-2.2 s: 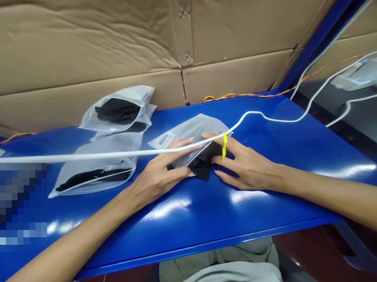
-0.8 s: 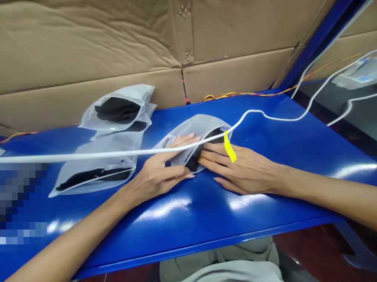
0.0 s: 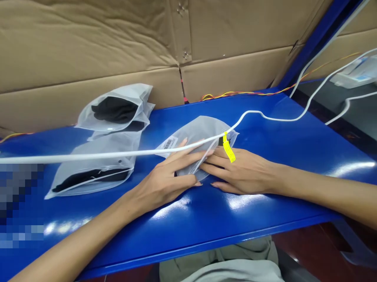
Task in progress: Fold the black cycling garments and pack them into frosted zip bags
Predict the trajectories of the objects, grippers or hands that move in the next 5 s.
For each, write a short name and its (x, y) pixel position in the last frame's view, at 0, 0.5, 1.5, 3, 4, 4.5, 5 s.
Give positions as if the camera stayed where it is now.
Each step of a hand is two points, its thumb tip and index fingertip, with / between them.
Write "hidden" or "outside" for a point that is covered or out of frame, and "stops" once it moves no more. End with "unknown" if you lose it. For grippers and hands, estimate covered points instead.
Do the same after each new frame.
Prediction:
frosted zip bag: (197, 139) (193, 134) (187, 113) (183, 113) stops
black cycling garment: (199, 143) (199, 138) (189, 116) (185, 117) stops
frosted zip bag: (95, 166) (95, 166) (95, 166) (95, 166) (103, 168) (117, 163) (135, 165)
black cycling garment with orange logo: (91, 178) (91, 178) (91, 178) (91, 178) (94, 182) (112, 175) (137, 168)
left hand: (197, 179)/(196, 188) (181, 158)/(184, 157) (186, 155)/(179, 125) (191, 176)/(194, 150) (157, 152)/(141, 134) (153, 161)/(164, 137) (170, 169)/(173, 140)
right hand: (212, 185)/(194, 165) (217, 169)/(205, 158) (214, 171)/(200, 160) (218, 172)/(202, 160) stops

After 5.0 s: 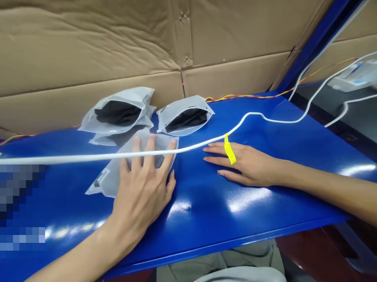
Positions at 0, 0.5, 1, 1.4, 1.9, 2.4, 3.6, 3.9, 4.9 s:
frosted zip bag: (138, 166) (178, 165) (184, 165) (192, 167) (203, 173) (209, 166) (211, 164) (210, 163) (197, 163)
black cycling garment with orange logo: (140, 168) (181, 168) (187, 173) (196, 172) (207, 183) (213, 177) (221, 185) (224, 190) hidden
left hand: (172, 171)/(175, 142) (182, 180)/(196, 148) (190, 183)/(197, 148) (198, 189)/(204, 147) (196, 193)/(206, 153) (203, 200)/(211, 153) (193, 177)/(213, 157) (189, 175)/(211, 156) (164, 169)/(181, 159)
right hand: (219, 173)/(202, 162) (226, 184)/(214, 182) (217, 198)/(202, 181) (212, 204)/(208, 181) (216, 204)/(215, 192) (225, 173)/(221, 180) (225, 180)/(214, 187) (233, 189)/(222, 193) unknown

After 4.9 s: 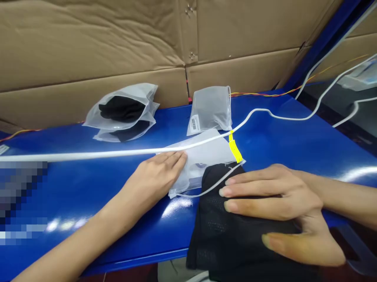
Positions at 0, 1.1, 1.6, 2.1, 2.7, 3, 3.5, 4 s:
frosted zip bag: (200, 161) (163, 161) (142, 165) (136, 173) (123, 178) stops
black cycling garment with orange logo: hidden (222, 187) (218, 180) (218, 180) (219, 176) (223, 163) (228, 164) (224, 163)
left hand: (167, 166)/(184, 156) (180, 179)/(184, 150) (176, 170)/(162, 149) (174, 169)/(167, 150) (166, 153)/(148, 146) (202, 196)/(202, 193) (185, 164)/(191, 164) (184, 162)/(180, 167)

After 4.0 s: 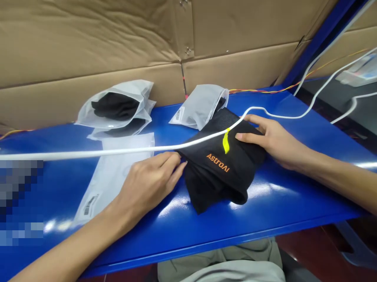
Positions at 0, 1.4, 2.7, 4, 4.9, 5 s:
black cycling garment with orange logo: (221, 162) (213, 159) (211, 151) (211, 152) (221, 185) (221, 184)
left hand: (180, 162)/(176, 166) (200, 201)/(198, 174) (163, 148)/(160, 146) (159, 154)/(146, 164) (185, 192)/(194, 163) (186, 192)/(197, 159)
right hand: (231, 138)/(233, 127) (233, 154)/(231, 156) (251, 131)/(247, 109) unknown

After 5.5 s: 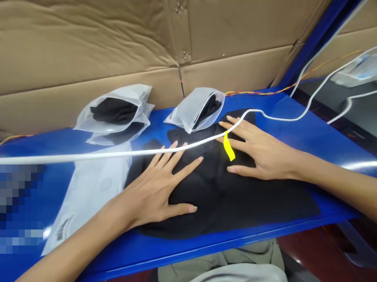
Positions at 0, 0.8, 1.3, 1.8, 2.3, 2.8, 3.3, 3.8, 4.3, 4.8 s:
black cycling garment: (206, 110) (206, 110) (206, 110) (206, 110) (206, 110) (206, 110) (206, 110) (206, 110) (206, 110) (197, 111)
left hand: (197, 209)/(202, 159) (188, 183)/(195, 155) (189, 186)/(196, 155) (191, 191)/(200, 160) (192, 189)/(200, 159) (191, 188)/(198, 156) (180, 158)/(179, 136) (180, 147)/(180, 124) (190, 144)/(195, 130) (185, 140)/(186, 115)
right hand: (227, 172)/(215, 141) (228, 169)/(212, 142) (229, 169)/(212, 143) (228, 163)/(213, 139) (234, 132)/(226, 119) (230, 143)/(218, 128) (230, 146)/(217, 131) stops

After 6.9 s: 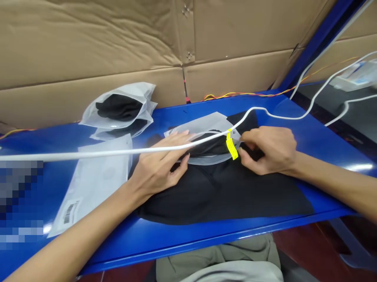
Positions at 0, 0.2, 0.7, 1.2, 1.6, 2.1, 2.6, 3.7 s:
frosted zip bag: (203, 136) (204, 136) (205, 134) (208, 138) (211, 139) (210, 139) stops
black cycling garment: (206, 144) (207, 146) (208, 148) (212, 149) (215, 152) (217, 158) (222, 166) hidden
left hand: (184, 153)/(195, 146) (185, 155)/(202, 141) (196, 163)/(210, 144) (198, 164)/(211, 140) (190, 163)/(212, 141) (188, 161)/(211, 143) (187, 160)/(211, 143) (178, 157)/(199, 148)
right hand: (240, 149)/(236, 149) (233, 166)/(222, 170) (223, 151)/(212, 141) (223, 151)/(216, 149) (227, 151)/(221, 157) (231, 153)/(223, 161) (230, 169)/(217, 162) unknown

